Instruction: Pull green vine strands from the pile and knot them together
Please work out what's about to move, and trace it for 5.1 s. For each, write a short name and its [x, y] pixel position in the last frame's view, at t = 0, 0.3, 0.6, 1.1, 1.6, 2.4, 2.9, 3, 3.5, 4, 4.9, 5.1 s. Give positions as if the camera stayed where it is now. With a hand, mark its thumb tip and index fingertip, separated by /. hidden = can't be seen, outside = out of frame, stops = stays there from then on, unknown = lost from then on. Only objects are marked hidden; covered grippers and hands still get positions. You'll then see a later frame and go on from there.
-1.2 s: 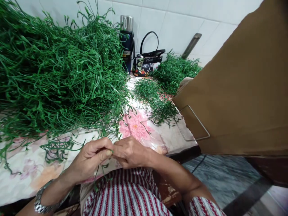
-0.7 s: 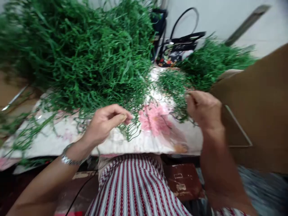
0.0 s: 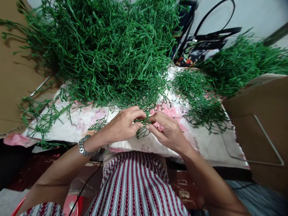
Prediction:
green vine strands: [144, 123] [146, 126] [146, 129] [145, 139] [144, 176] [141, 177] [125, 166] [139, 147] [145, 123] [140, 124] [149, 132] [145, 142]
left hand: [141, 121]/[147, 119] [138, 123]/[142, 126] [138, 125]/[142, 129] [135, 138]/[134, 146] [135, 163]/[131, 172] [124, 163]/[123, 170] [128, 151]/[122, 162] [132, 136]/[130, 145] [145, 118]/[145, 123] [142, 119]/[145, 121] [141, 127]/[138, 134] [139, 134]/[133, 141]
right hand: [148, 125]/[149, 124] [146, 127]/[146, 124] [146, 127]/[145, 126] [151, 141]/[150, 145] [153, 175]/[152, 176] [156, 173]/[157, 176] [192, 169]/[191, 179] [200, 134]/[192, 141] [164, 119]/[160, 112] [143, 127]/[139, 121] [148, 126]/[145, 129] [146, 135]/[151, 140]

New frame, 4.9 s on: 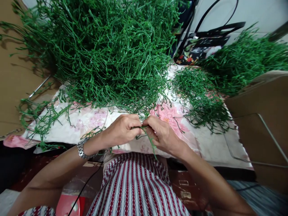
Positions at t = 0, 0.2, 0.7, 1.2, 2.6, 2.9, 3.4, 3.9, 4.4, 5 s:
green vine strands: [148, 133] [144, 144] [130, 143] [142, 136] [136, 132] [139, 131] [135, 141] [123, 118] [148, 115] [150, 121]
left hand: [140, 128]/[137, 135] [138, 135]/[131, 143] [139, 136]/[140, 140] [133, 131]/[137, 134] [144, 126]/[146, 125] [143, 124]/[145, 127] [148, 141]/[141, 148] [140, 120]/[141, 122] [151, 113]/[163, 112] [133, 118]/[135, 119]
right hand: [147, 127]/[144, 130] [144, 136]/[150, 142] [151, 134]/[145, 134] [140, 133]/[138, 132] [141, 131]/[137, 127] [140, 135]/[139, 138] [150, 166]/[154, 168] [211, 98]/[218, 84] [136, 121]/[137, 124] [146, 124]/[142, 121]

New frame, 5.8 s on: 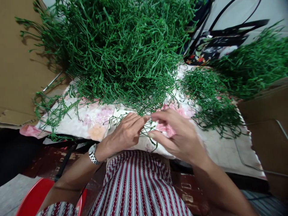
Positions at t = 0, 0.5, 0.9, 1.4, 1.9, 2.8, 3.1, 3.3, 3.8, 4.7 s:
green vine strands: [148, 127] [146, 128] [144, 129] [148, 134] [146, 143] [154, 126] [156, 122] [147, 120] [141, 118] [131, 133]
left hand: [140, 126]/[148, 123] [139, 128]/[143, 125] [140, 127]/[143, 128] [140, 130]/[143, 133] [134, 143]/[135, 151] [145, 111]/[144, 109] [145, 122]/[148, 117] [139, 118]/[141, 117] [142, 118]/[146, 116] [139, 116]/[131, 121]
right hand: [152, 131]/[152, 118] [149, 126]/[148, 125] [145, 133]/[142, 122] [149, 132]/[145, 131] [156, 147]/[154, 154] [157, 124]/[152, 115] [160, 113]/[154, 112] [152, 113]/[149, 105] [141, 122]/[146, 130] [137, 127]/[136, 130]

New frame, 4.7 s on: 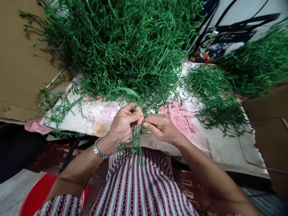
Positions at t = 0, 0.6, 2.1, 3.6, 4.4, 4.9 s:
green vine strands: [137, 129] [143, 124] [147, 127] [149, 137] [137, 126] [137, 122]
left hand: [145, 113]/[137, 117] [150, 115]/[147, 120] [153, 127]/[149, 132] [155, 127]/[147, 136] [139, 111]/[135, 120] [145, 113]/[142, 122]
right hand: [143, 123]/[141, 127] [147, 121]/[149, 125] [154, 134]/[154, 140] [156, 134]/[159, 141] [217, 101]/[209, 96] [148, 128]/[153, 124]

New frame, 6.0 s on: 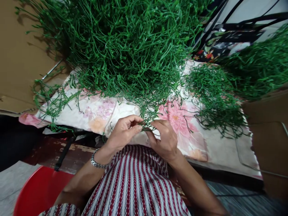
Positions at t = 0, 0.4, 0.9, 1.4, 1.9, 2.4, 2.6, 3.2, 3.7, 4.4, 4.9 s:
green vine strands: [146, 127] [145, 131] [147, 132] [148, 136] [134, 144] [145, 132] [147, 129] [150, 134] [151, 132] [143, 123] [147, 122]
left hand: [143, 127]/[144, 123] [141, 131]/[143, 130] [148, 133]/[147, 128] [146, 135]/[143, 141] [134, 134]/[134, 138] [145, 129]/[148, 128] [142, 130]/[146, 129] [147, 132]/[150, 134] [149, 131]/[154, 133] [144, 117]/[144, 119] [148, 115]/[149, 117]
right hand: [148, 130]/[148, 123] [157, 136]/[153, 119] [150, 133]/[147, 131] [148, 138]/[151, 140] [191, 123]/[185, 123] [147, 136]/[144, 122] [142, 135]/[143, 131] [151, 138]/[148, 128] [153, 135]/[149, 127] [218, 102]/[224, 90] [145, 123]/[144, 112]

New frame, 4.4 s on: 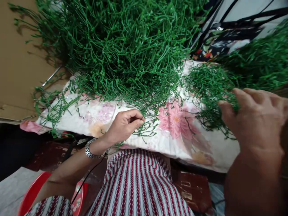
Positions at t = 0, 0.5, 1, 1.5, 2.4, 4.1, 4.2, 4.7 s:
green vine strands: [143, 127] [147, 126] [128, 133] [138, 129] [144, 128] hidden hidden hidden
left hand: [144, 120]/[144, 123] [147, 119]/[149, 120] [134, 101]/[131, 105] [140, 105]/[137, 109] [144, 128]/[143, 128] [65, 101]/[58, 103] [67, 102]/[63, 105] [67, 98]/[65, 97]
right hand: [220, 103]/[226, 90] [145, 126]/[144, 115] [142, 140]/[143, 145] [137, 129]/[139, 111] [144, 130]/[144, 129] [168, 119]/[165, 111] [149, 125]/[147, 119] [161, 132]/[155, 132]

